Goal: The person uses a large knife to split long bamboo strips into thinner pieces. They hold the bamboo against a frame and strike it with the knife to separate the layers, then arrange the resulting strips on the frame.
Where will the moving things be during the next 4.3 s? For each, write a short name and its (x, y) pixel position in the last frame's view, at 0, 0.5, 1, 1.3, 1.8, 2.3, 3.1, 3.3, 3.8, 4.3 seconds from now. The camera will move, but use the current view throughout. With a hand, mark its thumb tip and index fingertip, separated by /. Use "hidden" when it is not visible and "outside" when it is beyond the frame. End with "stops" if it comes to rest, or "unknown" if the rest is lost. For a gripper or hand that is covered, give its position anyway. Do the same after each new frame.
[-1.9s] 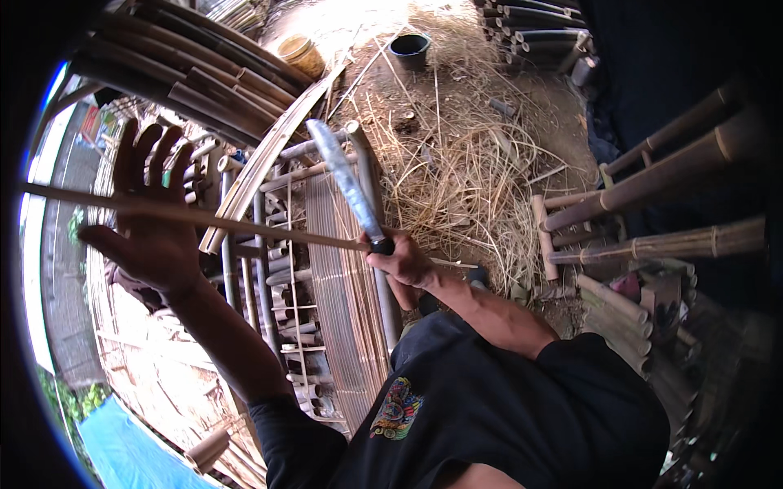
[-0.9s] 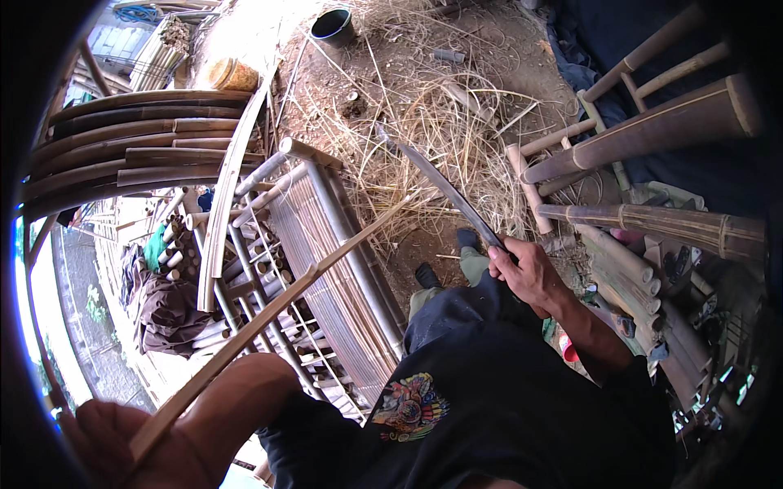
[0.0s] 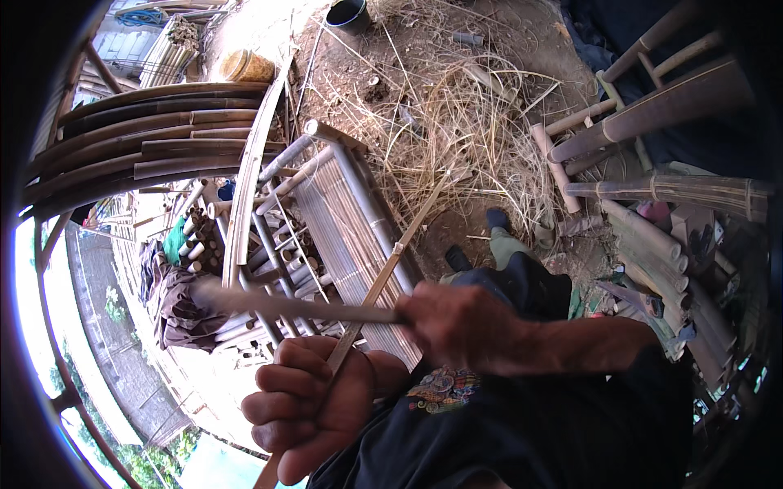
large knife with wooden handle: (343, 313) (456, 183) (429, 193) (472, 169) (463, 130) (346, 155) (294, 255) (326, 277) (290, 70) outside
long thin bamboo strip: (373, 296) (371, 190) (405, 161) (405, 159) (374, 284) (357, 234) (292, 255) (292, 229) (360, 175) (386, 214)
left hand: (281, 482)/(311, 423) (300, 257)/(334, 228) (308, 194)/(339, 179) (278, 212)/(320, 206) (306, 385)/(319, 374) (383, 324)/(394, 318) (361, 348)/(367, 341) (374, 339)/(371, 329) (443, 348)/(438, 342) (450, 373)/(452, 368)
right hand: (414, 306)/(427, 298) (472, 197)/(486, 202) (452, 190)/(457, 191) (480, 182)/(486, 189) (444, 139)/(445, 147) (350, 188)/(365, 185) (324, 284)/(342, 252) (332, 263)/(341, 229) (317, 74)/(344, 65) outside

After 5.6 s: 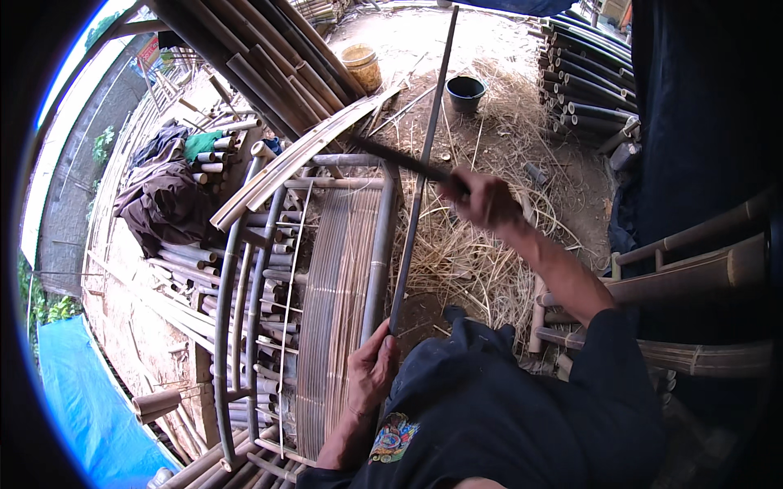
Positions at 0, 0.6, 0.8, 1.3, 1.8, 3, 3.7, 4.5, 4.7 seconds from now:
large knife with wooden handle: (422, 169) (533, 58) (397, 212) (390, 207) (458, 99) (395, 209) (452, 116) (450, 159) (416, 234)
long thin bamboo strip: (416, 208) (407, 229) (394, 195) (405, 205) (432, 224) (394, 213) (432, 227) (315, 262) (266, 290)
left hand: (392, 342)/(393, 322) (365, 386)/(373, 373) (370, 286)/(383, 271) (385, 311)/(400, 290) (380, 384)/(398, 367) (392, 290)/(398, 274) (409, 355)/(413, 334) (354, 334)/(343, 326) (346, 264)/(336, 257)
right hand: (452, 177)/(464, 180) (532, 73)/(537, 93) (432, 227)/(446, 215) (427, 210)/(445, 195) (479, 124)/(493, 130) (418, 231)/(437, 218) (464, 150)/(478, 153) (443, 175)/(450, 187) (413, 244)/(418, 255)

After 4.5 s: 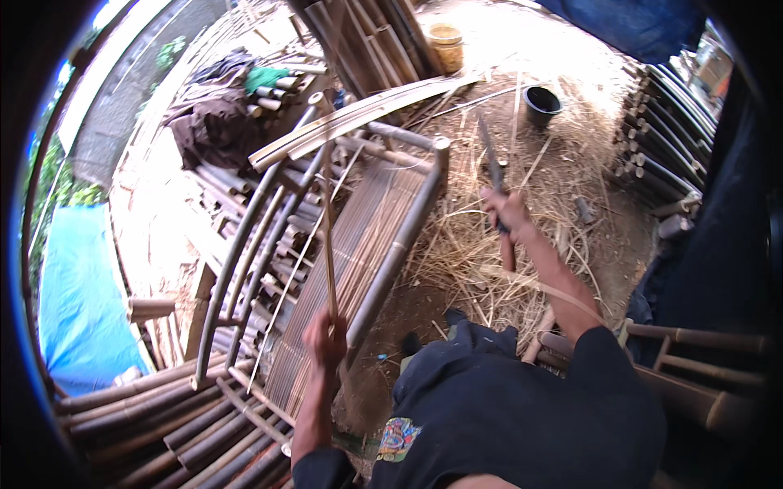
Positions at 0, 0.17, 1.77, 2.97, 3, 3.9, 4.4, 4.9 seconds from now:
large knife with wooden handle: (495, 177) (434, 242) (475, 159) (499, 160) (505, 154) (397, 266) (503, 142) (531, 147)
long thin bamboo strip: (328, 238) (275, 250) (421, 229) (441, 240) (441, 239) (404, 230) (429, 240) (435, 242)
left hand: (341, 316)/(334, 305) (356, 250)/(350, 238) (343, 366)/(347, 360) (353, 365)/(364, 354) (348, 370)/(359, 359) (387, 282)/(395, 271) (362, 360)/(369, 349) (339, 372)/(341, 374)
right hand: (483, 192)/(486, 205) (427, 251)/(429, 262) (482, 180)/(506, 189) (504, 195)/(522, 201) (513, 186)/(530, 196) (411, 282)/(440, 271) (511, 178)/(531, 189) (537, 167)/(552, 168)

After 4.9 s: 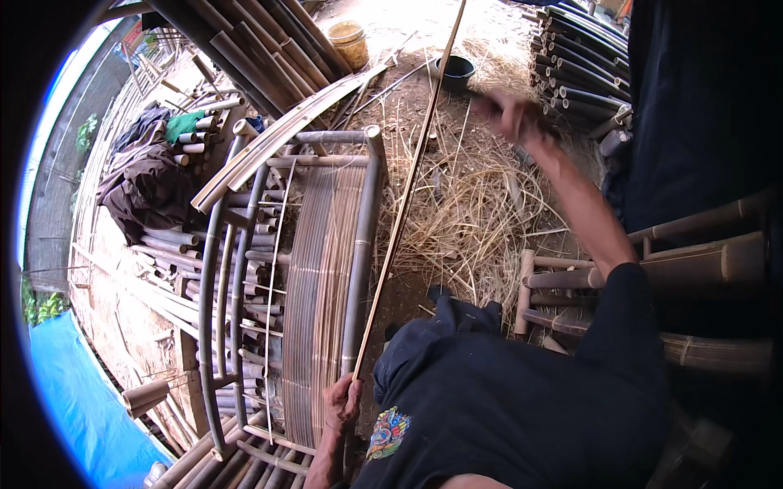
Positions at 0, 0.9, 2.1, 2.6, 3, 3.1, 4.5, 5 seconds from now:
large knife with wooden handle: (467, 93) (410, 152) (425, 132) (498, 63) (546, 55) (499, 74) (516, 76) (405, 222)
long thin bamboo strip: (403, 214) (392, 203) (417, 185) (429, 192) (402, 198) (397, 190) (433, 228) (408, 197)
left hand: (358, 380)/(360, 381) (383, 316)/(383, 291) (406, 235)/(403, 213) (364, 354)/(371, 342) (360, 357)/(367, 349) (371, 327)/(377, 317) (358, 389)/(360, 394) (387, 264)/(398, 251)
right hand: (480, 107)/(492, 108) (434, 182)/(454, 180) (450, 160)/(462, 158) (513, 87)/(526, 105) (549, 76)/(557, 94) (512, 101)/(527, 120) (532, 90)/(541, 100) (436, 236)/(450, 219)

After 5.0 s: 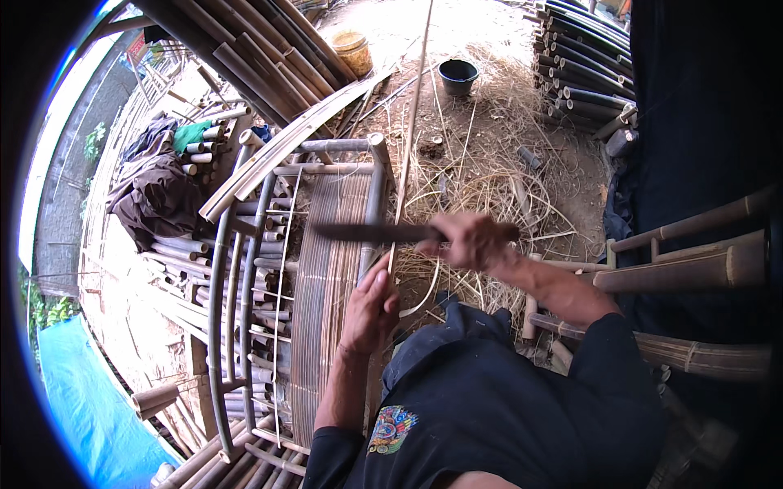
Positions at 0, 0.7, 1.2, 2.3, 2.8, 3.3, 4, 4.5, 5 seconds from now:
large knife with wooden handle: (398, 233) (465, 108) (512, 73) (445, 147) (504, 82) (525, 91) (310, 76) (284, 117) (310, 173)
long thin bamboo strip: (400, 208) (434, 219) (437, 240) (432, 205) (462, 213) (421, 255) (280, 297) (273, 298) (297, 242)
left hand: (381, 275)/(393, 262) (384, 356)/(395, 338) (350, 408)/(366, 397) (410, 290)/(411, 277) (406, 384)/(412, 373) (383, 355)/(378, 334) (272, 326)/(287, 335) (270, 333)/(282, 346) (283, 278)/(291, 292)
right hand: (427, 247)/(443, 228) (485, 136)/(498, 139) (529, 96)/(537, 104) (460, 170)/(472, 177) (518, 103)/(527, 113) (525, 74)/(513, 86) (301, 105)/(314, 108) (282, 145)/(292, 147) (325, 189)/(316, 173)

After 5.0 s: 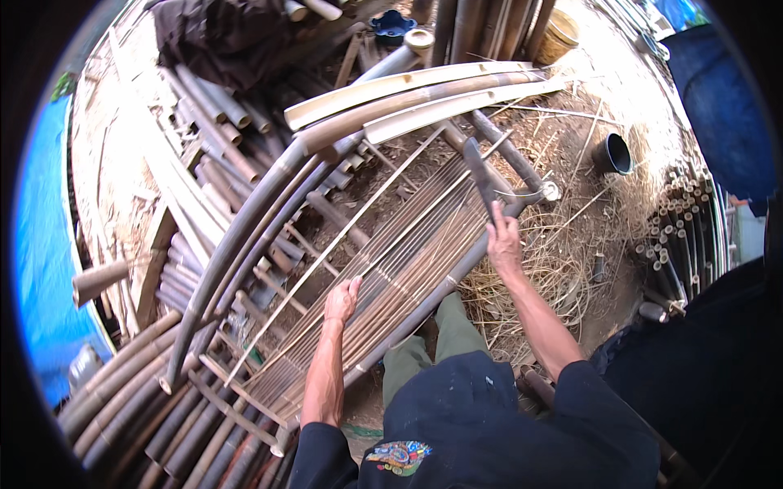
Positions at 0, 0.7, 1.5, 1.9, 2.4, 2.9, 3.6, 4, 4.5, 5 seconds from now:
large knife with wooden handle: (487, 189) (445, 188) (455, 170) (493, 174) (578, 276) (571, 212) (553, 217) (561, 210) (552, 227) (591, 188)
long thin bamboo strip: (398, 238) (380, 236) (375, 244) (412, 255) (474, 203) (472, 218) (463, 223) (465, 223) (462, 224) (453, 275)
left hand: (358, 277)/(353, 291) (358, 258)/(352, 267) (359, 263)/(352, 270) (375, 281)/(367, 290) (431, 237)/(417, 250) (426, 251)/(403, 261) (424, 255)/(403, 265) (433, 249)/(404, 277) (426, 245)/(401, 274) (433, 292)/(419, 303)
right hand: (489, 226)/(497, 202) (450, 212)/(452, 194) (467, 187)/(462, 172) (493, 215)/(501, 185) (565, 285)/(567, 287) (566, 231)/(566, 236) (553, 225)/(552, 227) (558, 226)/(558, 232) (553, 235)/(553, 240) (576, 186)/(567, 192)

